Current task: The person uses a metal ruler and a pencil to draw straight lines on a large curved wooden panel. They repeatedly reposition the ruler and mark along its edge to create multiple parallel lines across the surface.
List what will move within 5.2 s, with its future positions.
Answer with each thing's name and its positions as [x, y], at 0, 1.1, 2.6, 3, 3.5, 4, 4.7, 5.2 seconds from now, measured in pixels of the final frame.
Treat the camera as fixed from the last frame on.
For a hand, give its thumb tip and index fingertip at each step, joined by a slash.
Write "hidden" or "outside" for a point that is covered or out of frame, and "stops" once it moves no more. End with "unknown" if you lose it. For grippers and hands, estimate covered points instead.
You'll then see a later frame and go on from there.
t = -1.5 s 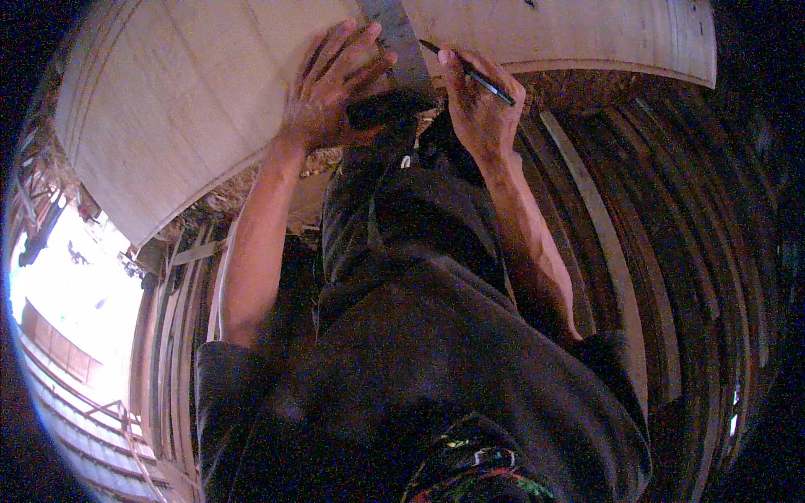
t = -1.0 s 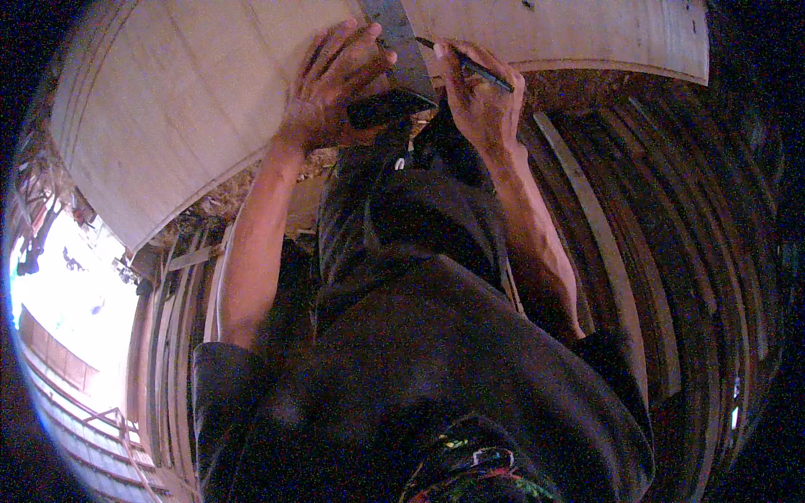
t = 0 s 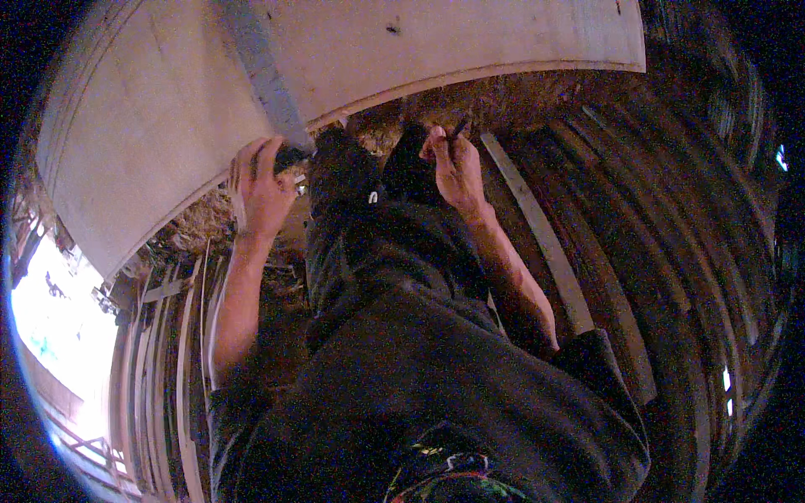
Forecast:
metal try square with black handle: [262, 69] [323, 102] [341, 103] [346, 106] [353, 102] [353, 99] [364, 98] [348, 71]
black pen: [454, 135] [472, 85] [473, 41] [483, 43] [489, 43] [488, 39] [502, 40] [459, 121]
left hand: [288, 169]/[274, 136] [262, 142]/[225, 140] [281, 143]/[238, 142] [288, 141]/[243, 142] [296, 136]/[249, 138] [295, 134]/[245, 137] [293, 135]/[255, 138] [401, 138]/[369, 112]
right hand: [431, 129]/[429, 149] [432, 79]/[429, 86] [423, 38]/[456, 51] [439, 37]/[473, 49] [446, 40]/[478, 46] [448, 34]/[479, 42] [470, 25]/[487, 43] [424, 123]/[416, 123]

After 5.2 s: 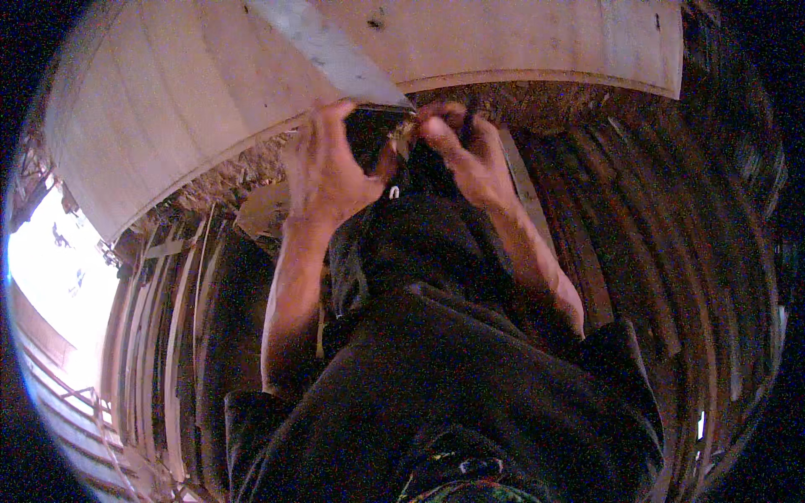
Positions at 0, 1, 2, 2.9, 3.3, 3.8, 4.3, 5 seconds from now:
metal try square with black handle: [333, 53] [417, 9] [421, 11] [427, 10] [420, 8] outside outside [518, 60]
black pen: [468, 122] [495, 79] [490, 73] [510, 52] [514, 54] [531, 89] [567, 136] [616, 102]
left hand: [391, 136]/[354, 103] [398, 98]/[385, 26] [405, 96]/[423, 20] [406, 97]/[429, 24] [401, 97]/[422, 25] [422, 94]/[434, 24] [438, 93]/[450, 50] [430, 71]/[401, 73]
right hand: [422, 121]/[416, 119] [449, 77]/[446, 80] [447, 72]/[446, 81] [489, 31]/[487, 35] [480, 35]/[486, 40] [505, 70]/[509, 78] [561, 119]/[544, 126] [606, 77]/[599, 80]

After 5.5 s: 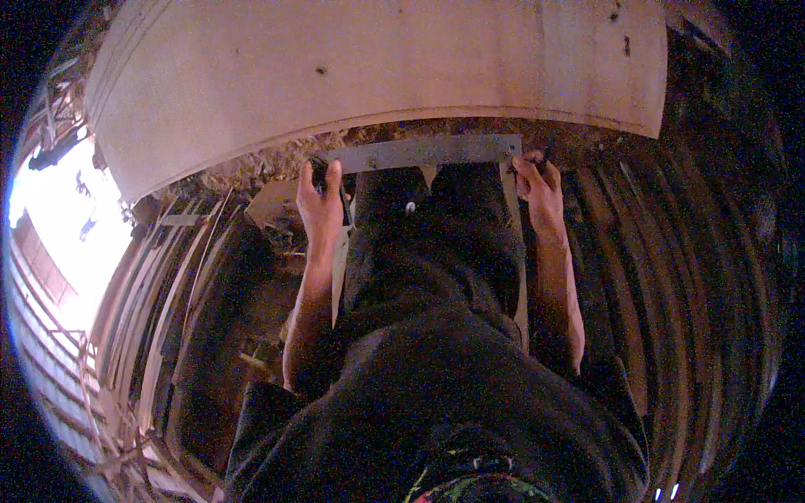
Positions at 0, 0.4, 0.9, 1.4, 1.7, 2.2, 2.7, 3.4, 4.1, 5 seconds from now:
metal try square with black handle: [415, 152] [407, 124] [411, 99] [416, 98] [415, 98] [411, 110] [410, 134] [417, 122] [420, 111] [419, 107]
black pen: [541, 161] [542, 145] [550, 125] [555, 126] [554, 125] [551, 140] [546, 164] [554, 151] [559, 143] [560, 138]
left hand: [340, 162]/[309, 160] [332, 147]/[288, 148] [339, 117]/[288, 116] [342, 115]/[295, 111] [340, 115]/[296, 112] [333, 128]/[283, 122] [326, 153]/[278, 144] [332, 142]/[286, 138] [338, 131]/[285, 129] [341, 126]/[290, 123]
right hand: [517, 158]/[520, 161] [526, 130]/[520, 129] [524, 110]/[516, 123] [528, 110]/[520, 126] [528, 109]/[518, 123] [527, 124]/[515, 136] [521, 146]/[510, 153] [529, 132]/[516, 146] [533, 124]/[523, 138] [532, 121]/[523, 131]

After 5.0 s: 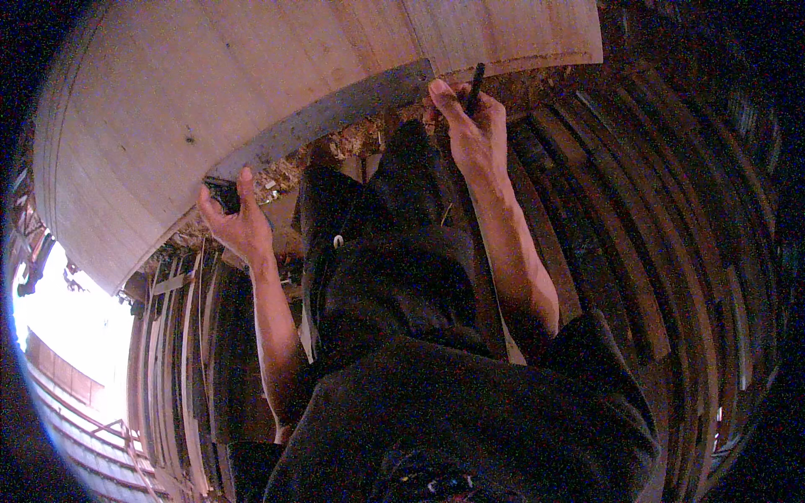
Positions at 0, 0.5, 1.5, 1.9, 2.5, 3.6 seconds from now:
metal try square with black handle: [308, 121] [310, 120] [317, 115] [316, 109] [321, 96] [318, 96]
black pen: [473, 93] [472, 92] [526, 31] [483, 13] [469, 3] outside
left hand: [248, 169]/[206, 182] [248, 168]/[208, 182] [249, 167]/[211, 175] [249, 158]/[210, 170] [252, 142]/[213, 155] [252, 141]/[213, 154]
right hand: [431, 87]/[428, 101] [431, 85]/[427, 100] [558, 11]/[509, 9] [413, 12]/[454, 26] [402, 0]/[456, 17] outside/[449, 16]

